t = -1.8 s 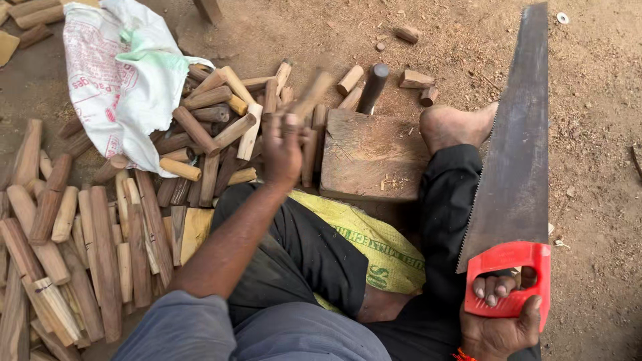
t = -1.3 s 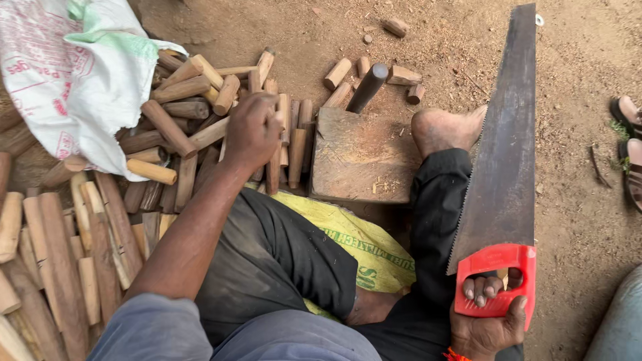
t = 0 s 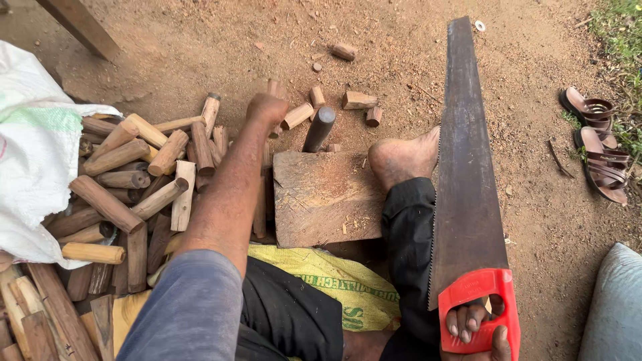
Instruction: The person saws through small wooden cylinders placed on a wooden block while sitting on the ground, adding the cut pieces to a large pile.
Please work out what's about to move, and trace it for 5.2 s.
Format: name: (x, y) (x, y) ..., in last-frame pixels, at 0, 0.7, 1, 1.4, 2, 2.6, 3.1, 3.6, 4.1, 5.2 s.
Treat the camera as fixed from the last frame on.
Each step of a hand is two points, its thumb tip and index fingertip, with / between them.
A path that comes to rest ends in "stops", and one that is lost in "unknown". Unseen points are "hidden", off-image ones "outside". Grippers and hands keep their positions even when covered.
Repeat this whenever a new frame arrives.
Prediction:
hand saw with red handle: (469, 206) (460, 196) (457, 203) (464, 207) (465, 208) (462, 197) (445, 234) (450, 231) (448, 230) (421, 286)
dark brown wooden cylinder: (274, 95) (156, 230) (56, 232) (109, 215) stops
long pale wooden stick: outside outside outside outside outside outside outside outside outside (288, 180)
left hand: (286, 108)/(278, 108) (153, 212)/(164, 205) (47, 218)/(38, 200) (198, 284)/(158, 264) outside/(343, 334) (164, 292)/(137, 268) (95, 339)/(70, 336) (120, 346)/(84, 346) (118, 346)/(97, 346) (274, 176)/(260, 158)
right hand: (506, 329)/(492, 298) (495, 320)/(483, 298) (492, 312)/(480, 294) (491, 304)/(481, 284) (484, 300)/(480, 276) (490, 293)/(481, 275) (484, 283)/(475, 262) (488, 282)/(479, 258) (485, 283)/(478, 256) outside

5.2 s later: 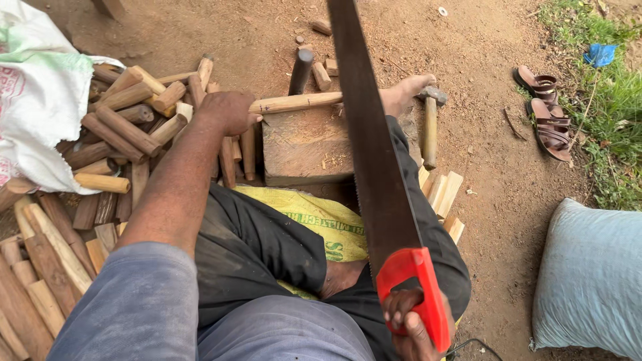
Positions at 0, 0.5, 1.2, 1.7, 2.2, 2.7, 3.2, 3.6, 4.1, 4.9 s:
hand saw with red handle: (381, 180) (345, 187) (324, 122) (328, 133) (324, 86) (323, 95) (322, 86) (330, 140) (318, 65) (322, 104)
long pale wooden stick: (271, 105) (259, 104) (264, 99) (266, 96) (270, 93) (269, 92) (271, 92) (269, 94) (280, 94) (275, 91)
left hand: (259, 119)/(246, 105) (258, 120)/(243, 111) (276, 122)/(256, 111) (276, 122)/(257, 113) (276, 121)/(256, 114) (310, 104)/(276, 113) (313, 106)/(280, 114) (311, 109)/(279, 117) (295, 121)/(272, 114) (292, 122)/(267, 115)
right hand: (412, 317)/(411, 279) (366, 294)/(375, 258) (331, 185)/(344, 163) (336, 198)/(348, 173) (324, 139)/(336, 121) (329, 158)/(341, 139) (325, 144)/(337, 126) (339, 203)/(351, 180) (318, 123)/(329, 104) (329, 162)/(340, 141)

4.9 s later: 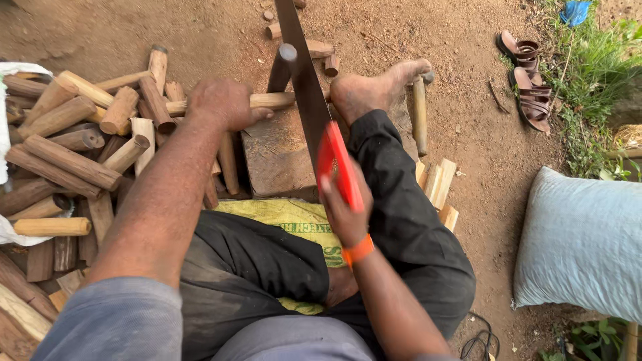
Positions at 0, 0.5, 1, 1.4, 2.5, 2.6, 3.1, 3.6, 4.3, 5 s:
hand saw with red handle: (313, 110) (300, 54) (307, 46) (331, 152) (304, 58) (316, 110) (302, 36) (302, 45) (303, 46) (308, 61)
long pale wooden stick: (255, 101) (258, 104) (261, 104) (264, 109) (259, 104) (258, 103) (262, 105) (261, 106) (263, 103) (267, 108)
left hand: (273, 120)/(240, 109) (275, 122)/(245, 106) (277, 124)/(248, 115) (278, 125)/(245, 120) (274, 122)/(249, 107) (274, 122)/(245, 111) (275, 125)/(250, 107) (276, 121)/(252, 108) (275, 122)/(248, 106) (280, 127)/(256, 112)
right hand: (324, 181)/(336, 154) (303, 114)/(315, 94) (313, 104)/(319, 98) (349, 230)/(360, 198) (314, 128)/(324, 100) (332, 190)/(343, 162) (307, 93)/(314, 85) (315, 108)/(323, 100) (312, 109)/(321, 98) (325, 134)/(333, 119)

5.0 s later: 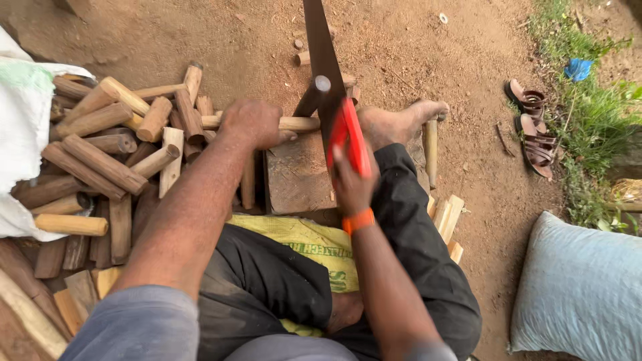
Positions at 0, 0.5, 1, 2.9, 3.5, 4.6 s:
hand saw with red handle: (331, 85) (328, 64) (330, 66) (338, 80) (331, 66) (342, 124)
right hand: (338, 155)/(347, 142) (332, 121)/(341, 114) (334, 127)/(341, 119) (338, 129)/(347, 117) (338, 117)/(345, 107) (358, 190)/(363, 170)

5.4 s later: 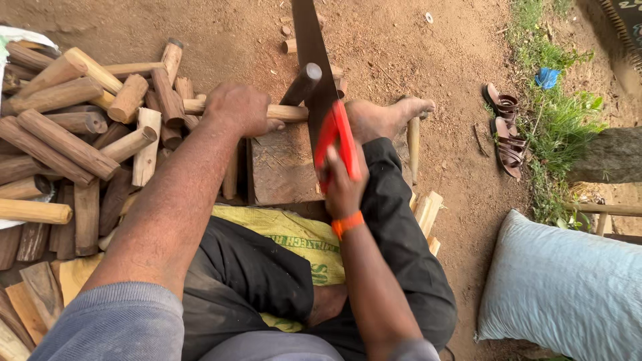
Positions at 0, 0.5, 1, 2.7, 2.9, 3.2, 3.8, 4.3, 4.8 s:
hand saw with red handle: (321, 90) (320, 68) (326, 104) (336, 164) (328, 73) (327, 118) (330, 129) (324, 78) (323, 79)
left hand: (283, 134)/(252, 116) (282, 135)/(256, 121) (283, 142)/(248, 129) (283, 136)/(247, 124) (283, 138)/(250, 123) (283, 136)/(250, 122) (284, 132)/(257, 119) (286, 133)/(254, 117) (288, 138)/(258, 122)
right hand: (335, 148)/(337, 135) (333, 114)/(338, 107) (347, 165)/(350, 155) (355, 250)/(361, 222) (333, 131)/(338, 123) (339, 182)/(344, 166) (347, 203)/(349, 180) (337, 132)/(334, 129) (334, 127)/(335, 122)

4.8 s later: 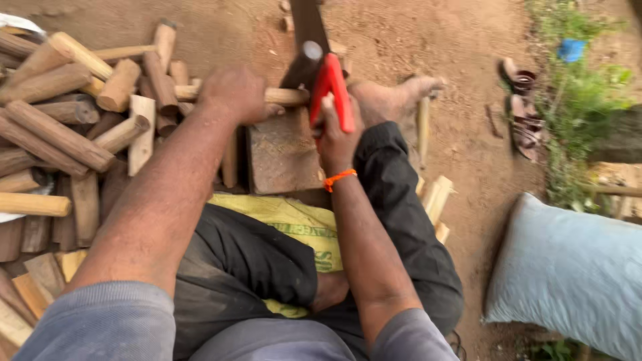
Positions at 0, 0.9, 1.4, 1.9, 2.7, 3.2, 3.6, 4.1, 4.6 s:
hand saw with red handle: (317, 55) (335, 161) (325, 108) (314, 53) (330, 140) (321, 77) (319, 53) (332, 131) (342, 168)
right hand: (330, 107)/(331, 101) (357, 244)/(360, 214) (347, 175)/(344, 164) (334, 116)/(334, 104) (355, 228)/(355, 200) (336, 146)/(334, 135) (332, 116)/(331, 110) (351, 196)/(351, 179) (368, 254)/(366, 221)

